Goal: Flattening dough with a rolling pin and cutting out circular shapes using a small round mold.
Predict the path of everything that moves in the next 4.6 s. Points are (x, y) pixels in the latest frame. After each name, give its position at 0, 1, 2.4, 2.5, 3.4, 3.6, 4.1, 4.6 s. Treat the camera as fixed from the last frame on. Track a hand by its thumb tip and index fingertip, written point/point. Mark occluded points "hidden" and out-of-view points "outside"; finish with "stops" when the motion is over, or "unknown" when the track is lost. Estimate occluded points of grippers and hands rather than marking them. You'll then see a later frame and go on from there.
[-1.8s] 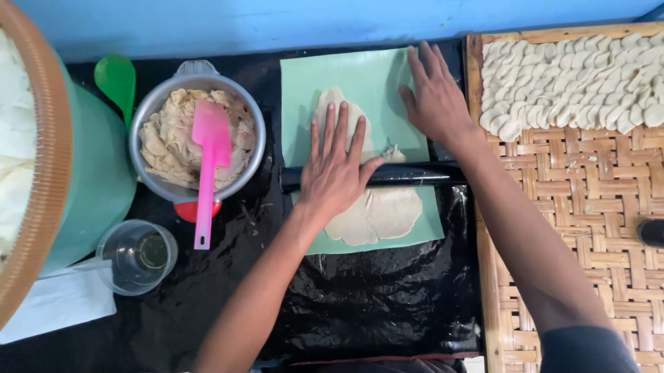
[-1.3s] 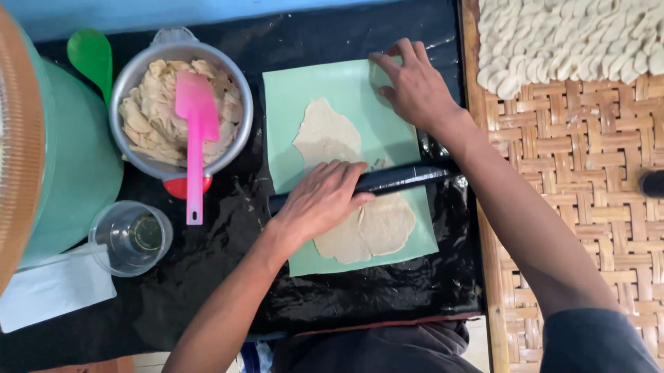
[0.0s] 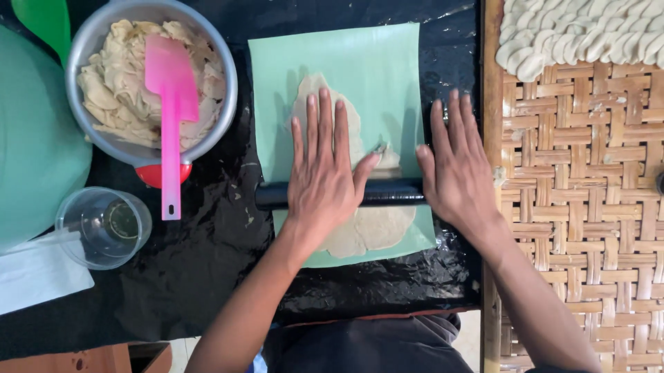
black rolling pin: (361, 193) (360, 226) (357, 183) (362, 211) (360, 154) (366, 170) (373, 216) (365, 211)
light green plastic sheet: (340, 145) (340, 145) (340, 145) (340, 145) (340, 145) (340, 145) (340, 145) (340, 128)
flattened dough sheet: (348, 174) (348, 174) (348, 174) (348, 174) (348, 174) (348, 174) (348, 174) (346, 157)
left hand: (374, 151)/(334, 98) (348, 243)/(354, 212) (366, 202)/(352, 164) (368, 228)/(356, 194) (376, 112)/(337, 59) (373, 143)/(341, 93) (352, 251)/(358, 211) (351, 233)/(343, 195)
right hand: (422, 146)/(440, 103) (426, 240)/(446, 207) (428, 149)/(442, 126) (417, 200)/(441, 167) (418, 101)/(442, 61) (416, 136)/(439, 90) (426, 243)/(445, 205) (472, 211)/(465, 198)

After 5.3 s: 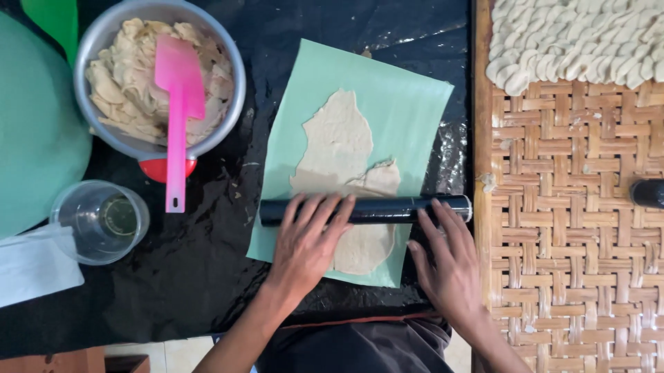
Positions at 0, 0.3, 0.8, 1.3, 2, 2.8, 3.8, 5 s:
black rolling pin: (366, 210) (373, 192) (374, 168) (369, 213) (373, 174) (371, 167) (359, 189) (328, 140)
light green plastic sheet: (351, 164) (351, 164) (351, 164) (351, 164) (351, 164) (354, 187) stops
flattened dough sheet: (347, 189) (347, 189) (347, 189) (347, 189) (347, 189) (351, 209) (351, 202) (351, 202)
left hand: (347, 230)/(349, 199) (371, 185)/(358, 142) (390, 111)/(360, 53) (350, 229)/(346, 202) (382, 163)/(357, 116) (388, 162)/(371, 134) (367, 204)/(353, 163) (338, 160)/(317, 122)
right hand: (414, 240)/(426, 213) (407, 201)/(426, 162) (423, 130)/(447, 94) (395, 229)/(426, 191) (419, 169)/(437, 132) (411, 113)/(416, 90) (407, 157)/(404, 120) (395, 55)/(388, 49)

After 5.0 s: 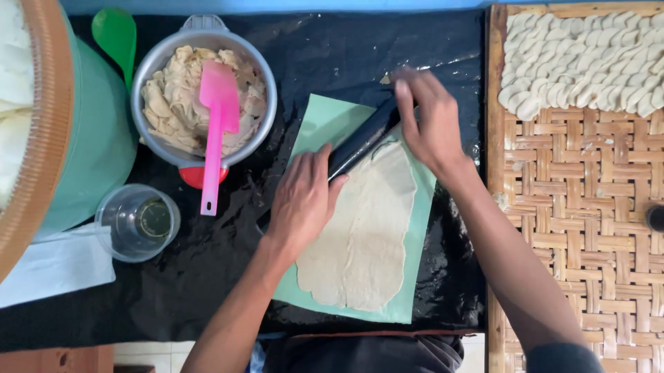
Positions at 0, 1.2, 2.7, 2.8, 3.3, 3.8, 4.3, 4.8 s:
black rolling pin: (337, 161) (324, 156) (388, 223) (391, 227) (383, 205) (376, 142) (376, 180) (376, 175)
light green plastic sheet: (358, 210) (358, 210) (358, 210) (358, 210) (365, 199) (366, 165) stops
flattened dough sheet: (358, 223) (358, 223) (358, 223) (358, 223) (371, 211) (372, 177) stops
left hand: (347, 179)/(327, 143) (333, 181)/(312, 148) (400, 283)/(385, 243) (402, 277)/(384, 239) (360, 229)/(360, 193) (376, 129)/(357, 92) (368, 192)/(352, 149) (380, 137)/(353, 92)
right hand: (401, 84)/(395, 78) (325, 70)/(332, 28) (430, 214)/(430, 176) (442, 211)/(435, 180) (433, 112)/(435, 101) (414, 95)/(432, 57) (432, 179)/(451, 140) (421, 130)/(445, 95)

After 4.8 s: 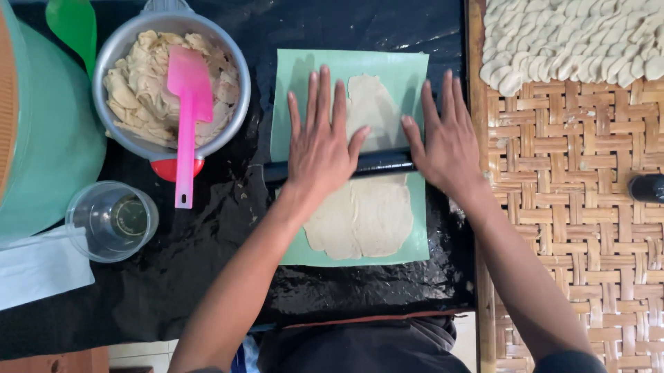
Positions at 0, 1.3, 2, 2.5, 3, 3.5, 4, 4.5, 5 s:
black rolling pin: (363, 166) (368, 202) (369, 226) (376, 214) (370, 231) (369, 223) (369, 214) (369, 209) (368, 191)
light green plastic sheet: (351, 157) (351, 157) (351, 157) (351, 154) (337, 137) stops
flattened dough sheet: (358, 170) (358, 170) (358, 170) (358, 166) (350, 148) stops
left hand: (366, 127)/(336, 82) (368, 178)/(347, 139) (365, 237)/(344, 195) (351, 234)/(350, 195) (345, 251)/(352, 217) (363, 232)/(355, 189) (372, 212)/(349, 165) (364, 206)/(344, 165) (369, 176)/(344, 130)
right hand: (407, 118)/(429, 82) (421, 172)/(432, 150) (425, 231)/(443, 195) (425, 250)/(433, 237) (477, 219)/(492, 208) (410, 211)/(424, 176) (413, 191)/(433, 153) (413, 205)/(433, 168) (413, 169)/(430, 133)

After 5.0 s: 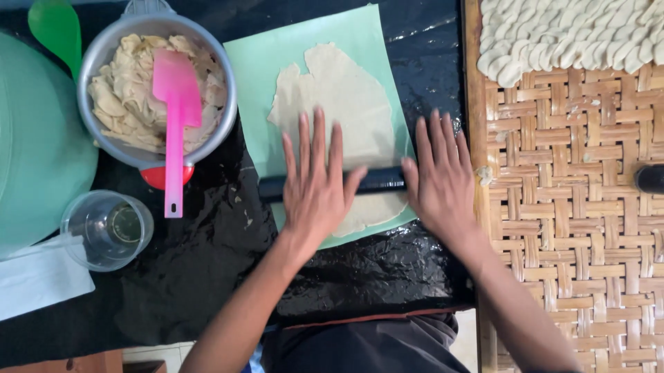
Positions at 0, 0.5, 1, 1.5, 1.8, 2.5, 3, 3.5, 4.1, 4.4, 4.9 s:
black rolling pin: (361, 181) (360, 181) (355, 142) (366, 178) (353, 146) (356, 128) (367, 183) (373, 189) (377, 226) (363, 183) (283, 112)
light green plastic sheet: (323, 133) (323, 133) (323, 133) (323, 133) (323, 133) (323, 133) (323, 133) (323, 133) (323, 133) (323, 133) (381, 160)
flattened dough sheet: (336, 143) (336, 143) (336, 143) (336, 143) (336, 143) (336, 143) (336, 143) (336, 143) (336, 143) (336, 143) (389, 173)
left hand: (361, 166)/(334, 119) (364, 188)/(342, 146) (359, 83)/(322, 35) (340, 200)/(352, 175) (357, 133)/(330, 91) (347, 92)/(309, 51) (364, 212)/(342, 180) (345, 182)/(314, 145) (335, 256)/(340, 225) (320, 246)/(298, 215) (286, 180)/(255, 159)
right hand: (407, 158)/(424, 120) (408, 179)/(424, 144) (405, 82)/(425, 42) (407, 193)/(424, 160) (391, 128)/(402, 88) (395, 83)/(407, 48) (423, 190)/(431, 156) (402, 163)/(409, 124) (434, 247)/(445, 219) (446, 222)/(442, 204) (461, 236)/(446, 227)

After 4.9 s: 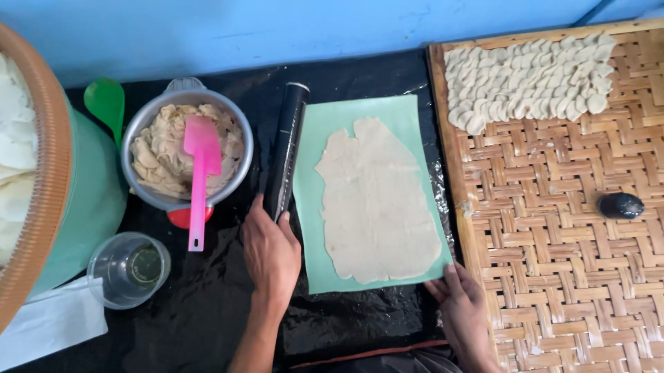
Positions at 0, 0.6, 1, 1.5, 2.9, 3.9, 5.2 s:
black rolling pin: (284, 155) (297, 120) (293, 114) stops
light green plastic sheet: (368, 192) (373, 211) stops
flattened dough sheet: (376, 202) (384, 221) stops
small black round mold: (620, 205) (623, 195) (520, 167) (399, 194) (353, 161) (378, 183) (400, 172)
left hand: (286, 215)/(259, 196) (306, 158)/(284, 137) (316, 148)/(300, 108) (325, 133)/(313, 112) (312, 143)/(327, 117) (332, 148)/(329, 146) (335, 147)/(330, 147)
right hand: (451, 266)/(437, 260) (602, 188)/(636, 172) (503, 164)/(528, 155) (385, 195)/(406, 182) (346, 167)/(367, 151) (364, 192)/(384, 180) (387, 179)/(409, 169)

